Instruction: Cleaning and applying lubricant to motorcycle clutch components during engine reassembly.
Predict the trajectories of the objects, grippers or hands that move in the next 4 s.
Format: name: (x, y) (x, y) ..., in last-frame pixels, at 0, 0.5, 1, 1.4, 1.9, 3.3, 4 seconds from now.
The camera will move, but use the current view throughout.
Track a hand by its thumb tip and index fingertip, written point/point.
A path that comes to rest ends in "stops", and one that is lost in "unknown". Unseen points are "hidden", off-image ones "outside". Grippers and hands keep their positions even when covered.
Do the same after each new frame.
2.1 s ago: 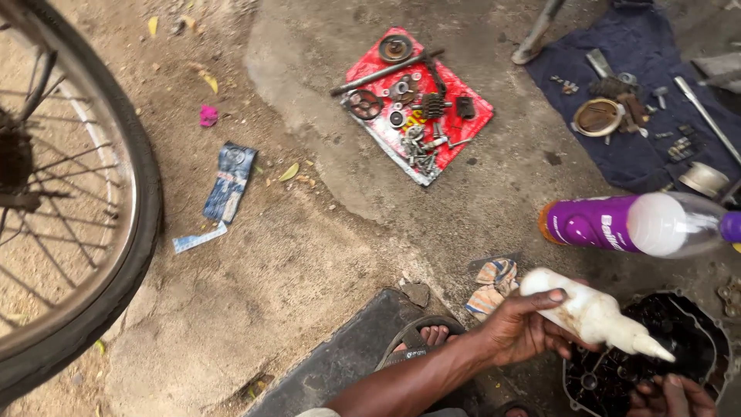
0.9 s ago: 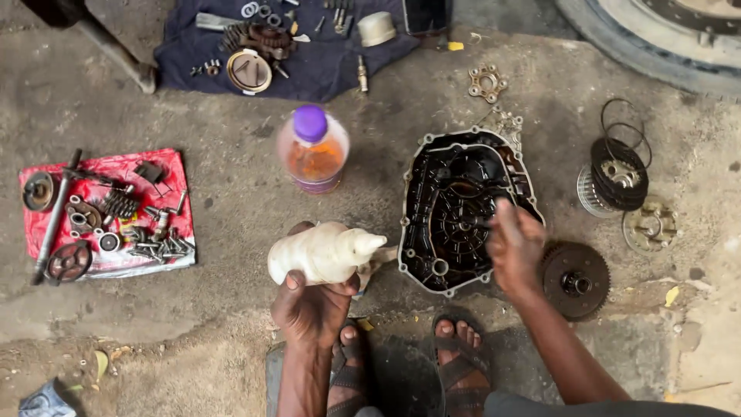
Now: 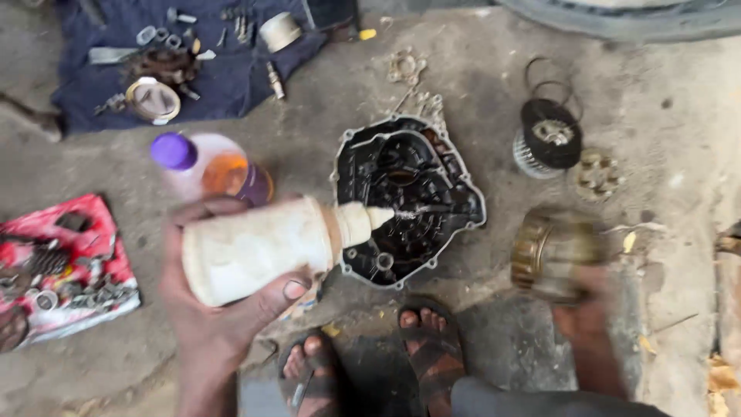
white squeeze bottle: (264, 248) (356, 208) (316, 209) (309, 193) (304, 179) (351, 217) (344, 225)
clutch basket with ring gear: (558, 254) (417, 159) (411, 166) (413, 166) (413, 168) (438, 90) (435, 117)
left hand: (297, 277)/(231, 211) (336, 231)/(332, 168) (303, 219)/(284, 171) (302, 209)/(268, 152) (310, 200)/(261, 139) (345, 259)/(300, 168) (337, 247)/(275, 170)
right hand: (558, 260)/(555, 212) (467, 138)/(402, 131) (437, 135)/(394, 126) (449, 143)/(390, 125) (447, 149)/(380, 133) (480, 121)/(431, 109) (441, 114)/(405, 106)

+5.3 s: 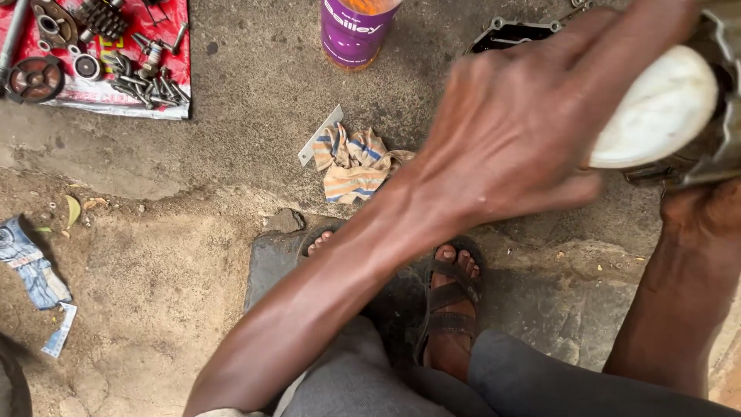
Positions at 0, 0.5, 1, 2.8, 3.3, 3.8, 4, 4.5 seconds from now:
white squeeze bottle: (651, 109) (716, 132) (667, 155) outside outside (722, 90) (564, 65) (569, 69)
clutch basket with ring gear: hidden hidden (725, 45) hidden hidden hidden (603, 135) (537, 139)
left hand: (582, 143)/(657, 5) (598, 189)/(684, 43) (560, 169)/(621, 18) outside (661, 186)/outside (560, 140)/outside (540, 95)/outside (510, 92)/(578, 10)

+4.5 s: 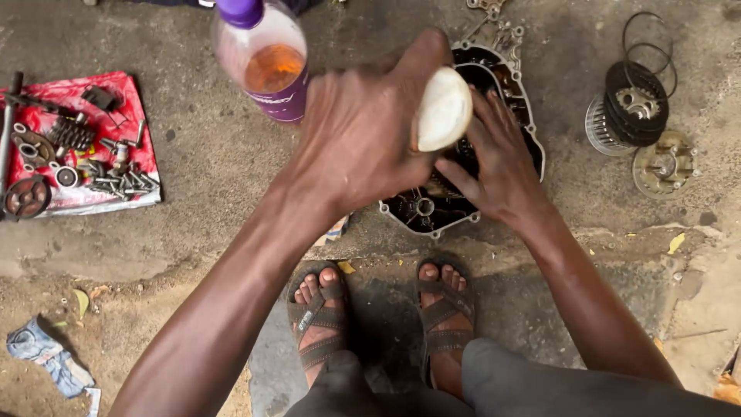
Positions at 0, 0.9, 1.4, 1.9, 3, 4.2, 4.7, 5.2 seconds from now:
white squeeze bottle: (442, 110) (442, 145) (474, 119) (457, 92) (493, 88) (417, 123) (385, 122) (412, 110)
clutch basket with ring gear: (459, 156) (480, 142) (474, 163) (468, 153) (490, 161) (476, 149) (477, 137) (503, 125)
left hand: (401, 136)/(430, 62) (415, 169)/(433, 114) (440, 132)/(458, 80) (424, 112)/(437, 62) (454, 106)/(478, 38) (411, 133)/(396, 86) (399, 127)/(367, 83) (435, 132)/(393, 77)
right hand: (439, 171)/(457, 104) (469, 216)/(493, 165) (496, 187)/(508, 133) (472, 196)/(485, 108) (537, 51)/(516, 86) (442, 214)/(459, 164) (438, 191)/(435, 145) (463, 179)/(507, 88)

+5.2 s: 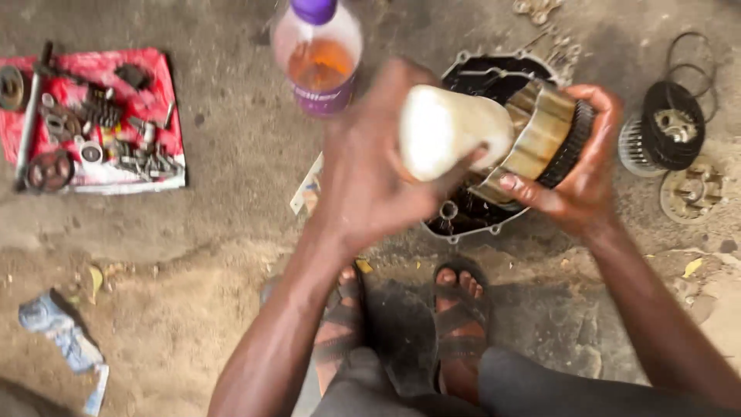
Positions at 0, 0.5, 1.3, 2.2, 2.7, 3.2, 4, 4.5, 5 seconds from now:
white squeeze bottle: (452, 132) (457, 172) (480, 177) (472, 130) (418, 143) (455, 138) (464, 138) (477, 105) (451, 102)
clutch basket with ring gear: (537, 145) (519, 132) (562, 149) (502, 205) (505, 196) (521, 195) (524, 187) (535, 179) (529, 158)
black oily engine clutch cover: (486, 145) (486, 145) (522, 137) (512, 144) (473, 137) stops
left hand: (473, 155)/(436, 97) (435, 185)/(436, 133) (474, 179)/(454, 125) (478, 147)/(446, 97) (439, 164)/(404, 117) (472, 152)/(435, 95) (483, 167)/(441, 102) (476, 132)/(454, 72) (475, 131)/(436, 75)
right hand: (490, 196)/(545, 107) (481, 176)/(548, 102) (540, 206)/(537, 158) (511, 163)/(503, 174) (487, 182)/(478, 180) (539, 158)/(548, 188) (527, 162)/(526, 177) (555, 141)/(538, 144) (542, 176)/(540, 167)

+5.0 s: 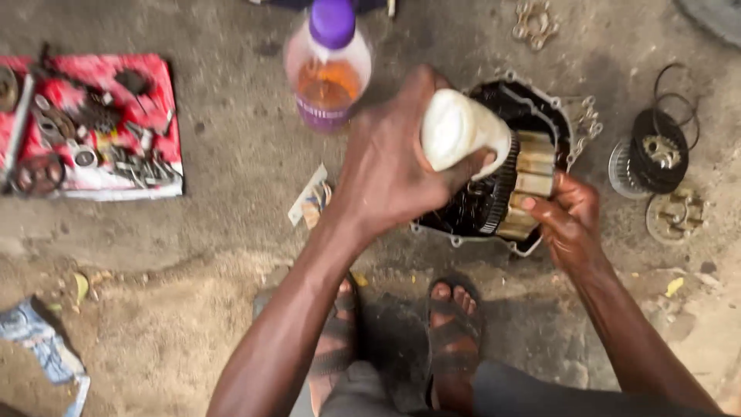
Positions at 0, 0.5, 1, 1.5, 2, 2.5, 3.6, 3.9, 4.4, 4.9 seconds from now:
white squeeze bottle: (462, 131) (489, 158) (496, 161) (484, 160) (474, 175) (486, 179) (439, 157) (463, 150) (476, 143) (502, 180)
clutch basket with ring gear: (519, 185) (522, 203) (533, 218) (526, 215) (537, 221) (534, 217) (508, 199) (505, 215) (534, 192) (558, 194)
left hand: (483, 159)/(449, 105) (498, 180)/(470, 124) (511, 182)/(483, 124) (499, 183)/(467, 128) (484, 195)/(457, 145) (470, 195)/(468, 138) (453, 191)/(428, 136) (470, 174)/(456, 112) (459, 166)/(458, 108) (490, 191)/(475, 111)
right hand: (531, 203)/(529, 194) (548, 180)/(528, 194) (556, 178)/(548, 177) (559, 183)/(546, 184) (541, 187)/(535, 190) (547, 221)/(535, 218) (526, 157)/(515, 165) (547, 161)/(526, 166) (543, 181)/(546, 204) (598, 166)/(583, 197)

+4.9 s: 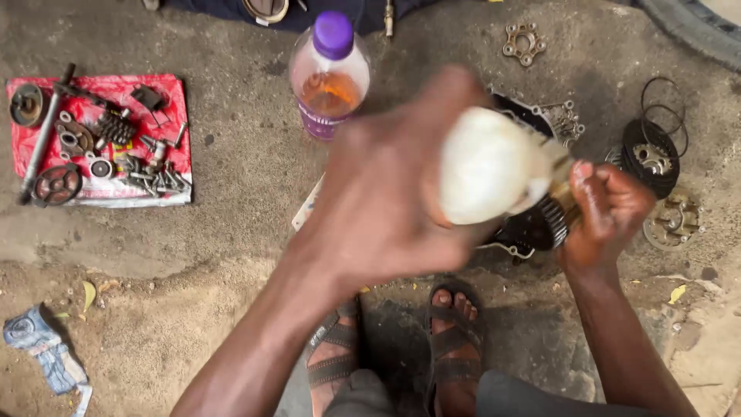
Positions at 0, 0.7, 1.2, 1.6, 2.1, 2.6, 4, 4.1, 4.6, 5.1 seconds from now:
white squeeze bottle: (491, 166) (557, 143) (497, 98) (517, 132) (535, 130) (525, 164) (507, 181) (503, 180) (464, 150) (366, 164)
clutch basket with ring gear: (549, 197) (571, 209) (560, 176) (559, 184) (567, 190) (576, 174) (571, 166) (571, 161) (545, 165) (517, 206)
left hand: (481, 178)/(464, 101) (525, 173)/(524, 85) (494, 165)/(504, 32) (513, 158)/(510, 92) (515, 171)/(534, 89) (489, 186)/(505, 109) (492, 201)/(493, 139) (481, 198)/(484, 137) (464, 180)/(452, 123) (384, 170)/(342, 136)
right hand: (585, 169)/(573, 200) (632, 153)/(606, 150) (647, 138)/(624, 156) (631, 136)/(606, 150) (634, 136)/(614, 178) (662, 133)/(623, 145) (656, 149)/(617, 161) (669, 147)/(623, 148) (641, 150)/(573, 134) (552, 196)/(574, 190)

